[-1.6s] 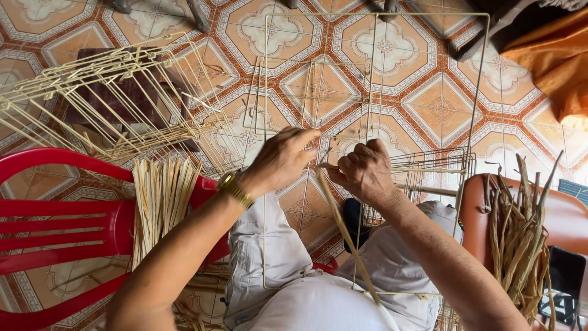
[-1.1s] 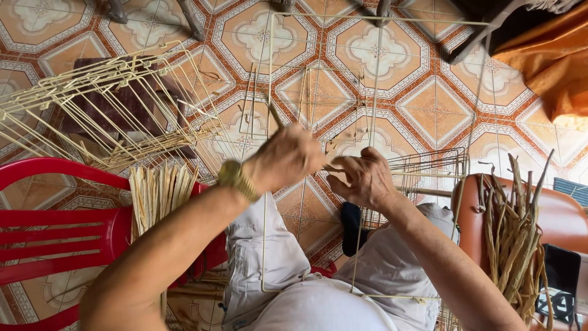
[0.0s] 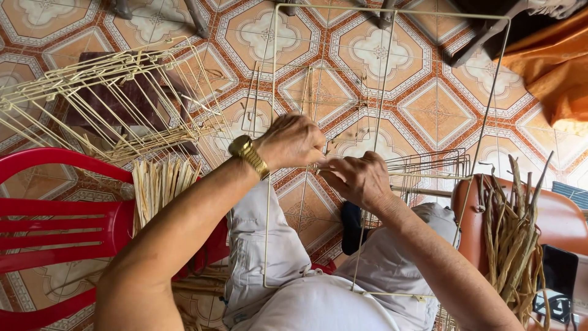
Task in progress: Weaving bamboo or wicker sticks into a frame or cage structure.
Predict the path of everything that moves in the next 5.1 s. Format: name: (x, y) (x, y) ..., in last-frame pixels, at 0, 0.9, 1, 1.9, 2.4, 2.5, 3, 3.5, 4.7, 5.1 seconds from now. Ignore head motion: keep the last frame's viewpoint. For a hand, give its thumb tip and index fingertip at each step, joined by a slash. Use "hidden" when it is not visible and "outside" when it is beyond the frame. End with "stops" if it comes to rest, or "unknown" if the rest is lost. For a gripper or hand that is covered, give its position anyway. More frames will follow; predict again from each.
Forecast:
cream wire frame: (373, 169) (374, 172) (375, 170) (376, 176) (365, 172) (370, 172) (372, 170) (376, 174) (388, 175) (389, 178)
tan dried fiber strip: (323, 158) (286, 194) (315, 163) (257, 204) (275, 196) (287, 190) (283, 129) (242, 203) (242, 193) (281, 198)
left hand: (322, 160)/(302, 160) (302, 158)/(305, 138) (314, 154)/(316, 143) (266, 211)/(268, 199) (267, 214)/(263, 211) (271, 189)/(265, 186) (293, 150)/(287, 159) (262, 201)/(266, 193) (269, 194)/(261, 194) (270, 166)/(268, 163)
right hand: (322, 174)/(327, 168) (313, 172)/(339, 176) (313, 170)/(339, 176) (319, 188)/(312, 171) (293, 179)/(315, 176) (297, 172)/(318, 176) (302, 171)/(317, 173) (292, 175)/(308, 173) (299, 172)/(312, 171) (296, 170)/(298, 171)

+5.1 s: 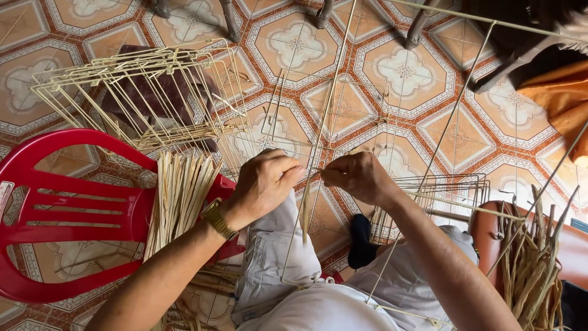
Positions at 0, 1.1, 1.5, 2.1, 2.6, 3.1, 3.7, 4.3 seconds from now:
tan dried fiber strip: (306, 202) (265, 189) (310, 194) (299, 149) (325, 121) (292, 158) (310, 146) (311, 153)
left hand: (299, 169)/(297, 167) (306, 181)/(288, 191) (321, 214)/(308, 195) (306, 151)/(313, 140) (323, 164)/(312, 161) (276, 161)/(275, 156) (309, 152)/(304, 151) (304, 164)/(298, 140)
right hand: (323, 177)/(323, 177) (331, 179)/(324, 173) (318, 179)/(325, 177) (314, 171)/(313, 167) (318, 174)/(325, 176) (315, 166)/(318, 170) (316, 170)/(320, 174) (319, 172)/(320, 164)

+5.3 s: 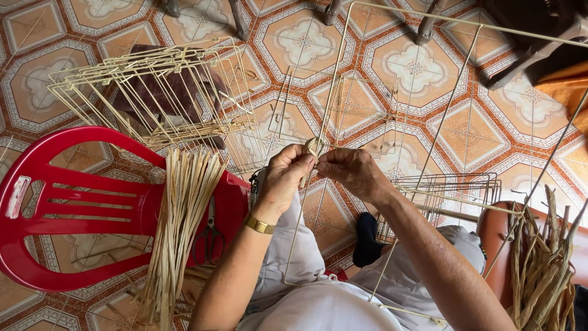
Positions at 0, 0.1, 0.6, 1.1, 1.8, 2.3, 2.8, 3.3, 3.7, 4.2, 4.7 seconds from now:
cream wire frame: (415, 191) (414, 191) (416, 191) (401, 184) (387, 184) (390, 184) (398, 182) (398, 181) (400, 180) (398, 176) (397, 167)
tan dried fiber strip: (311, 154) (310, 153) (314, 190) (309, 206) (311, 206) (348, 185) (336, 202) (352, 173) (358, 159) (355, 154) (348, 157)
black-handled scissors: (210, 229) (210, 229) (210, 229) (210, 229) (210, 229) (210, 229) (213, 225) (248, 237) (301, 227) (309, 202) (309, 201)
left hand: (311, 158)/(314, 157) (310, 158)/(314, 157) (312, 209)/(311, 214) (310, 233)/(308, 234) (317, 223)/(317, 230) (225, 255)/(220, 243) (218, 247)/(213, 242) (245, 255)/(246, 228) (309, 237)/(321, 227) (319, 212)/(328, 208) (319, 211)/(324, 208)
right hand: (320, 168)/(318, 167) (318, 169)/(317, 169) (320, 168)/(321, 167) (313, 178)/(310, 172) (301, 184)/(298, 164) (318, 171)/(316, 169) (313, 180)/(313, 173) (324, 167)/(322, 170) (328, 165)/(324, 167) (330, 158)/(327, 162) (331, 155)/(324, 158)

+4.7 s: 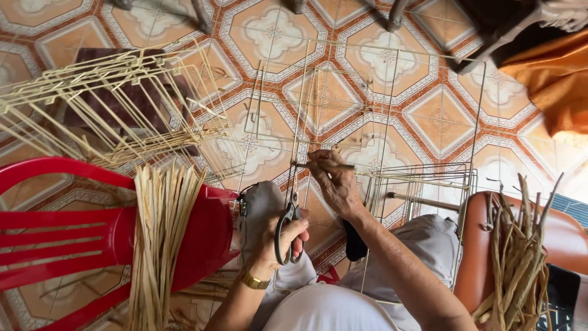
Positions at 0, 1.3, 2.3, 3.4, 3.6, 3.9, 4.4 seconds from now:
cream wire frame: (379, 175) (383, 175) (384, 175) (382, 175) (381, 173) (380, 173) (363, 175)
tan dried fiber strip: (329, 166) (379, 183) (398, 167) (407, 134) (401, 133) (381, 151) hidden
black-handled scissors: (292, 216) (350, 222) (352, 216) (206, 240) (201, 242) (210, 233) (210, 233)
left hand: (304, 222)/(308, 218) (349, 238)/(355, 236) (354, 230)/(363, 229) (213, 253)/(195, 246) (206, 259)/(191, 246) (214, 230)/(205, 220) (363, 133)/(360, 145)
right hand: (312, 166)/(304, 168) (378, 183)/(382, 174) (379, 181)/(378, 180) (400, 146)/(384, 143) (397, 144)/(382, 145) (379, 155)/(370, 160) (343, 166)/(344, 155)

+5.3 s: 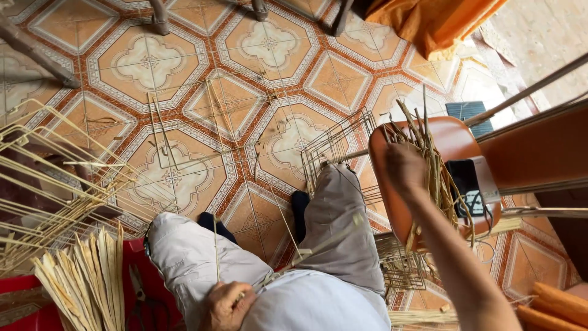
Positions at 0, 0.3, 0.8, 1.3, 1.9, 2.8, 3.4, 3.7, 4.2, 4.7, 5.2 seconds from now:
cream wire frame: (266, 234) (274, 222) (276, 206) (252, 188) (281, 206) (277, 207) (272, 212) (284, 211) (283, 225) (281, 225) (282, 207)
long brown dried fiber strip: hidden hidden hidden (401, 189) (283, 185) (267, 189) (283, 204) (284, 211) (223, 183) (228, 225) (232, 262)
left hand: (251, 292)/(247, 288) (244, 263)/(243, 265) (244, 253)/(243, 256) (234, 236)/(243, 235) (277, 210)/(275, 198) (235, 144)/(240, 148) (222, 175)/(235, 181) (263, 192)/(266, 196) (162, 130)/(171, 138) unknown
right hand: (389, 150)/(388, 154) (413, 164)/(417, 165) (419, 153)/(427, 153) (398, 185)/(400, 184) (292, 195)/(291, 199) (272, 205)/(277, 221) (285, 215)/(285, 229) (277, 199)/(277, 212) (270, 225)/(278, 239) (308, 237)/(290, 218) (300, 215)/(294, 197)

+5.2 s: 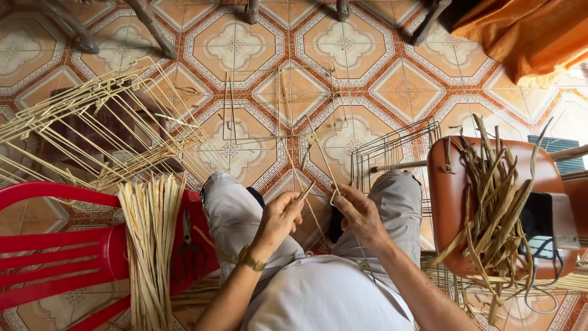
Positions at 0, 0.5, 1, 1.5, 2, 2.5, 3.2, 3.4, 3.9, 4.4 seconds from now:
cream wire frame: (322, 188) (320, 188) (322, 188) (325, 180) (332, 174) (335, 174) stops
long brown dried fiber strip: (266, 225) (292, 208) (290, 211) (282, 189) (348, 207) (355, 210) (352, 211) (352, 211) (347, 216) (348, 211)
left hand: (301, 201)/(306, 201) (329, 191)/(334, 197) (330, 192)/(334, 194) (325, 189)/(316, 193) (351, 219)/(351, 212) (345, 199)/(347, 198) (343, 196)/(346, 193) (343, 199)/(346, 192) (338, 191)/(345, 190) (330, 176)/(330, 177)
right hand: (338, 199)/(335, 182) (335, 199)/(332, 193) (349, 190)/(342, 191) (340, 186)/(336, 187) (350, 188)/(349, 182) (345, 190)/(347, 182) (346, 187)/(348, 179) (347, 187)/(350, 178) (344, 188)/(345, 178) (340, 178)/(340, 172)

